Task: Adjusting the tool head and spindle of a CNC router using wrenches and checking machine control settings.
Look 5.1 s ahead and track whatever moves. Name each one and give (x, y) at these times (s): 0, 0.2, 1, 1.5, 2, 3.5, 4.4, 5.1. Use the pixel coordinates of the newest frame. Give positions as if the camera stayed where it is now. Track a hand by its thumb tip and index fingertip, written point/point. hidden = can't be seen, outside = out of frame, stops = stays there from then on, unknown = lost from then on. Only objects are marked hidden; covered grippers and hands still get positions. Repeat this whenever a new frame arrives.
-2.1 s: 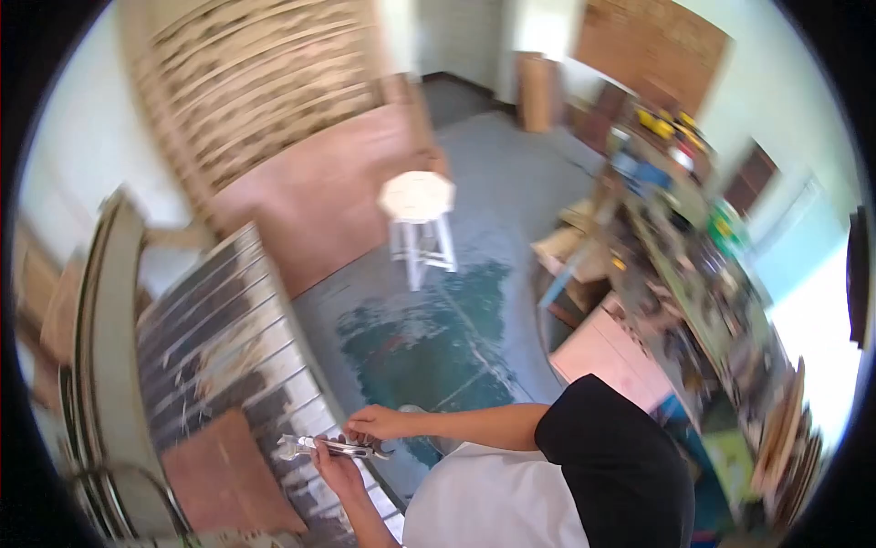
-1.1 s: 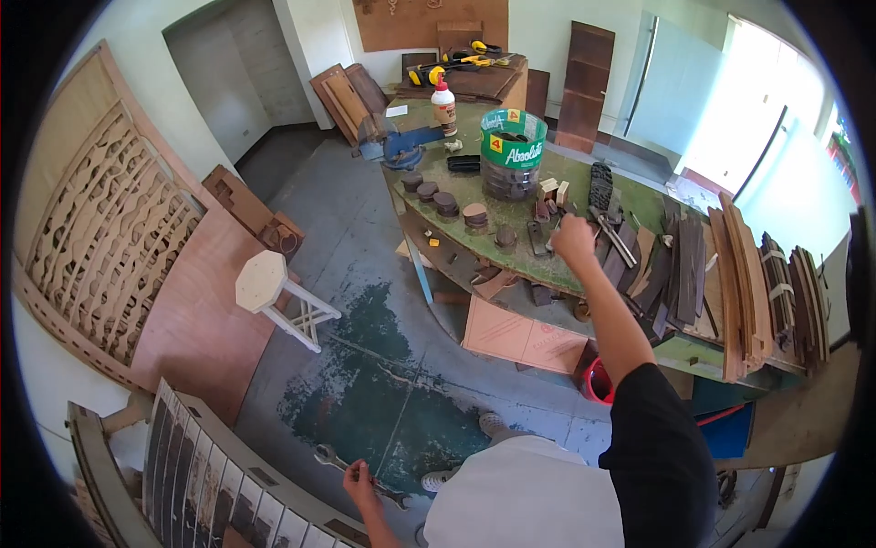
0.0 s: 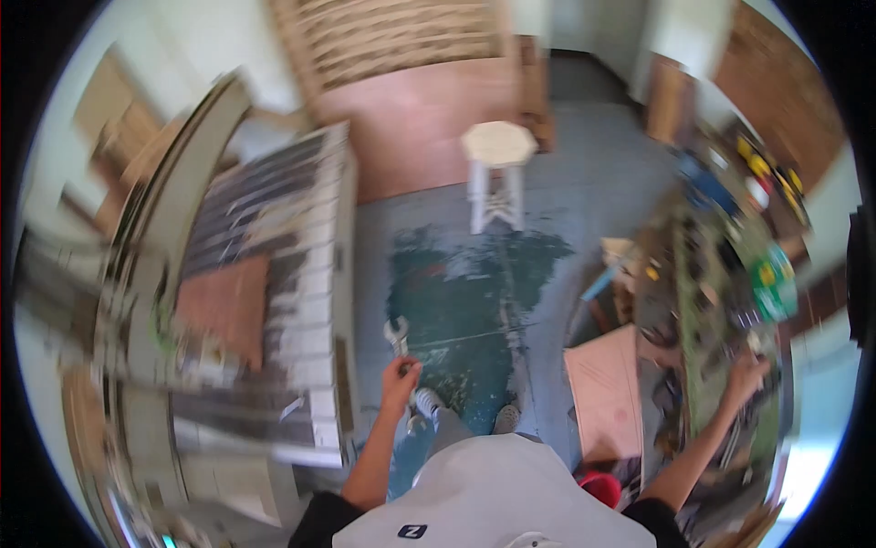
large silver open-end wrench: (405, 373) (377, 390) (308, 431) (297, 423) (292, 428) (303, 427) (282, 339) (273, 352)
adjustable wrench with worn handle: (754, 349) (676, 263) (305, 347) (286, 357) (284, 358) (284, 360) (301, 376) (267, 405)
left hand: (421, 365)/(417, 362) (386, 376)/(374, 374) (307, 428)/(305, 429) (294, 414)/(282, 423) (274, 371)/(267, 371) (316, 422)/(317, 428) (288, 370)/(296, 370) (263, 400)/(275, 411)
right hand: (749, 355)/(759, 356) (664, 289)/(677, 274) (309, 350)/(309, 353) (291, 354)/(297, 353) (288, 355)/(292, 352) (278, 356)/(279, 353) (304, 335)/(311, 328) (287, 359)/(293, 355)

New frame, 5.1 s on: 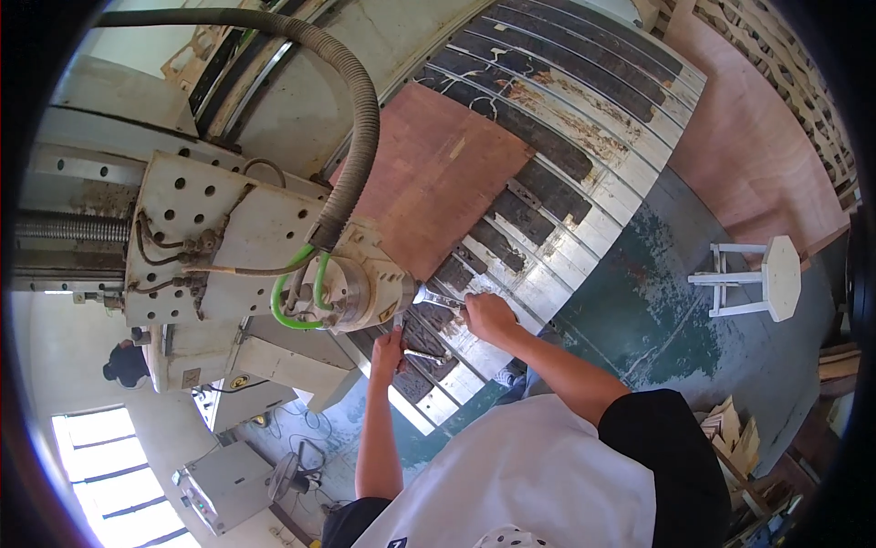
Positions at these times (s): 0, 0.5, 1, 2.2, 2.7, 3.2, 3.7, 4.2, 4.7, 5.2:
large silver open-end wrench: (458, 308) (465, 325) (453, 334) (408, 338) (405, 342) (414, 340) (421, 330) (425, 326) (448, 291) (453, 255)
adjustable wrench with worn handle: (398, 336) (407, 335) (412, 334) (406, 351) (407, 354) (416, 355) (418, 339) (450, 308) hidden hidden
left hand: (397, 325)/(403, 349) (405, 328)/(415, 346) (418, 329)/(426, 343) (419, 357)/(397, 352) (416, 359)/(405, 357) (435, 364)/(420, 360) (432, 345)/(433, 353) (447, 308)/(459, 306) (379, 330)/(368, 324) (368, 310)/(362, 296)
right hand: (464, 313)/(474, 310) (460, 326)/(468, 340) (442, 329)/(443, 340) (391, 323)/(392, 328) (393, 324)/(403, 328) (400, 320)/(411, 330) (432, 302)/(409, 321) (444, 313)/(430, 335) (439, 285)/(454, 301) (426, 273)/(452, 272)

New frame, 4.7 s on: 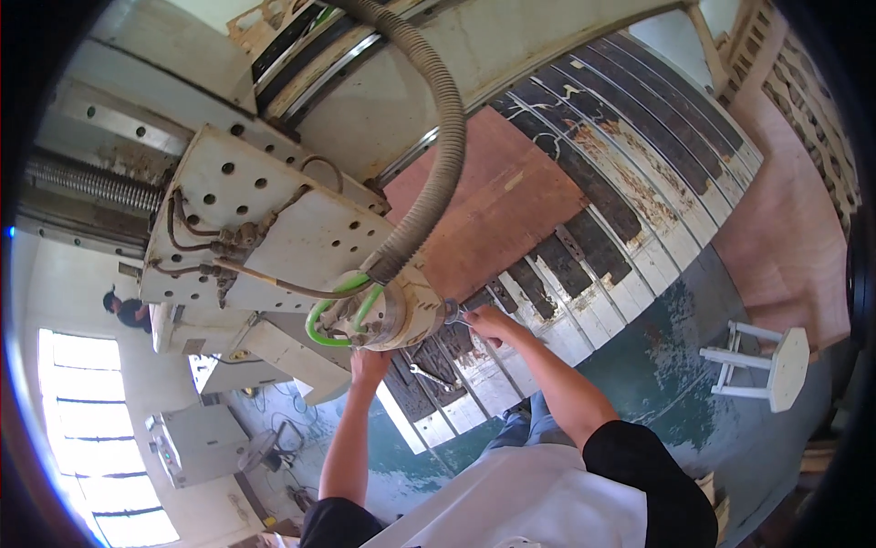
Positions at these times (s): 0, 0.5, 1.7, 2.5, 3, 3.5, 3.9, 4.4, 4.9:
large silver open-end wrench: (474, 322) (486, 290) (488, 351) (481, 306) (463, 340) (460, 366) (420, 377) (483, 368) (457, 377)
adjustable wrench with worn handle: hidden hidden (443, 334) (391, 316) (496, 315) (489, 320) (524, 272) (502, 320) (517, 341)
left hand: (394, 343)/(384, 334) (389, 322)/(386, 306) (443, 339)/(442, 356) (409, 328)/(399, 321) (488, 320)/(489, 325) (472, 332)/(484, 337) (484, 275)/(492, 270) (485, 334)/(491, 338) (471, 370)/(472, 373)
right hand: (465, 313)/(475, 332) (455, 299)/(481, 304) (482, 326)/(484, 349) (462, 300)/(484, 310) (470, 325)/(466, 342) (464, 328)/(460, 344) (444, 330)/(438, 345) (484, 361)/(488, 368) (490, 353)/(489, 347)

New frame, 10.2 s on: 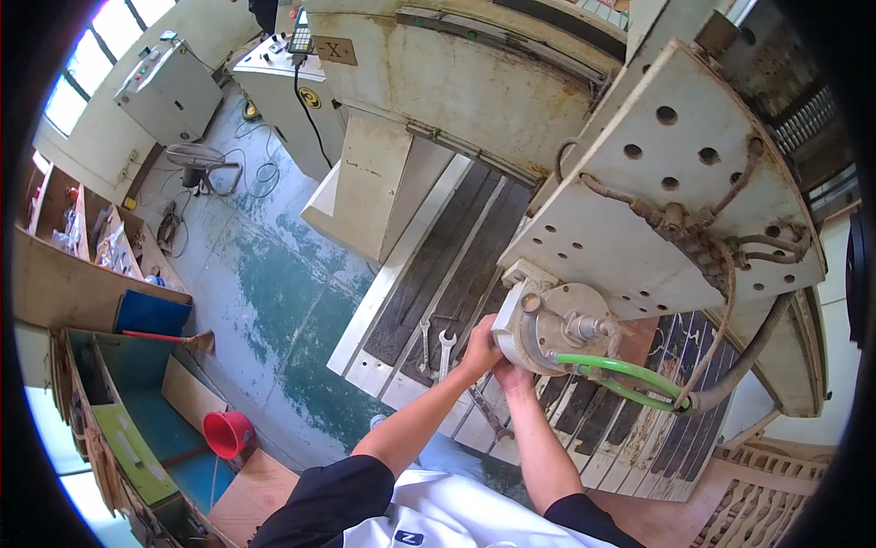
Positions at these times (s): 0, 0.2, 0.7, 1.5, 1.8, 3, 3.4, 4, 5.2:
dark round collet nut: hidden hidden hidden hidden (454, 368) (179, 285) (182, 201) (213, 102) (228, 69)
small metal collet: hidden hidden hidden hidden hidden (174, 278) (179, 193) (212, 97) hidden
left hand: (512, 342)/(509, 321) (516, 343)/(514, 322) (512, 342)/(514, 316) (501, 352)/(503, 327) (458, 374)/(456, 351) (175, 278)/(185, 275) (178, 198)/(188, 195) (211, 97)/(219, 98) (228, 73)/(233, 63)
right hand: (524, 331)/(509, 320) (529, 334)/(515, 320) (527, 330)/(513, 318) (516, 333)/(501, 326) (471, 355)/(453, 357) (179, 275)/(183, 274) (183, 193)/(186, 196) (219, 94)/(219, 98) (273, 68)/(277, 65)

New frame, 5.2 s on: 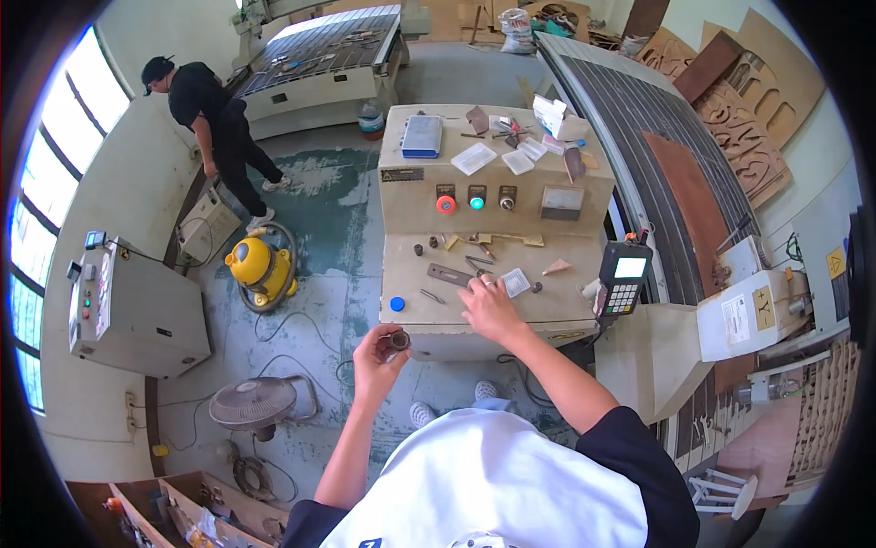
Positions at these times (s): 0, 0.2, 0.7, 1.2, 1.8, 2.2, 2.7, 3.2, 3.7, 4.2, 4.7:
dark round collet nut: (394, 342) (395, 346) (353, 396) (342, 413) (407, 357) (471, 355) (507, 384) (550, 449) (549, 486) (640, 471) (689, 467)
small metal collet: (434, 241) (434, 241) (434, 242) (439, 236) (417, 354) (484, 351) (525, 380) hidden hidden hidden (703, 470)
left hand: (407, 352)/(398, 329) (409, 356)/(397, 335) (369, 401)/(354, 387) (357, 413)/(342, 404) (410, 367)/(400, 347) (470, 368)/(470, 345) (509, 394)/(511, 376) (547, 457)/(551, 443) (550, 486)/(546, 479) (639, 471)/(636, 467) (684, 470)/(683, 472)
right hand: (467, 308)/(469, 300) (463, 307)/(467, 290) (440, 259)/(442, 241) (447, 235)/(437, 235) (418, 354)/(417, 344) (475, 358)/(478, 345) (506, 391)/(495, 381) (551, 457)/(536, 450) (647, 453)/(644, 453) (683, 415)/(685, 403) (698, 441)/(699, 437)

